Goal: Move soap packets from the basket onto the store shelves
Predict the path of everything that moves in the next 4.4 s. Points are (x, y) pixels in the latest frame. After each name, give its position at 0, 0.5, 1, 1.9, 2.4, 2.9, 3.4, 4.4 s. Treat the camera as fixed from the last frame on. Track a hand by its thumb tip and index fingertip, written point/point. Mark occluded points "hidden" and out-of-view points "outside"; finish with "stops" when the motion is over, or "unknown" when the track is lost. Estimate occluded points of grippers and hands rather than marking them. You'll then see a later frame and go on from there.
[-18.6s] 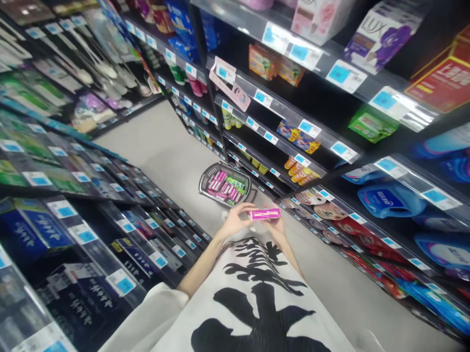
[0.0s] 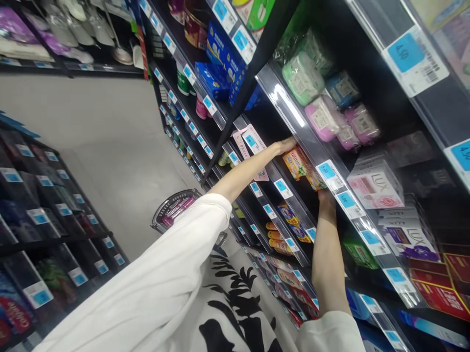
left hand: (311, 142)/(309, 147) (297, 177)/(304, 146) (294, 172)/(298, 146) (294, 173)/(299, 146) (294, 171)/(300, 141) (201, 255)/(214, 244) (178, 306)/(171, 300) (162, 295)/(160, 284)

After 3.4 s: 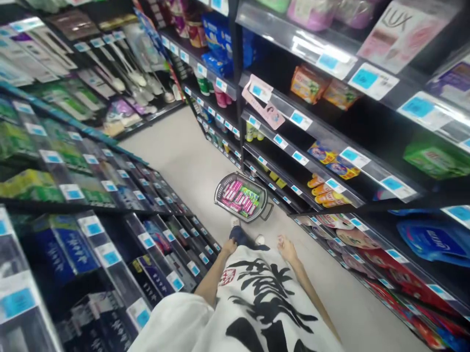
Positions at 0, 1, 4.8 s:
left hand: (241, 245)/(237, 242) (230, 242)/(228, 237) (268, 205)/(266, 202)
right hand: (280, 245)/(277, 238) (246, 208)/(252, 205) unknown

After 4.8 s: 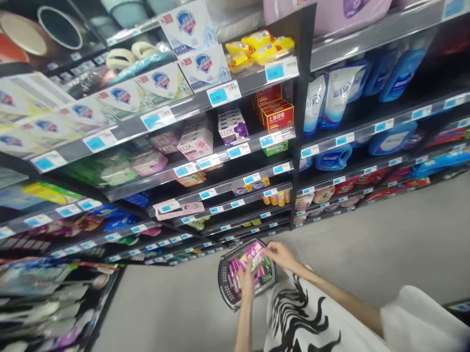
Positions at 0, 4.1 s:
left hand: (251, 257)/(250, 255) (257, 318)/(261, 322)

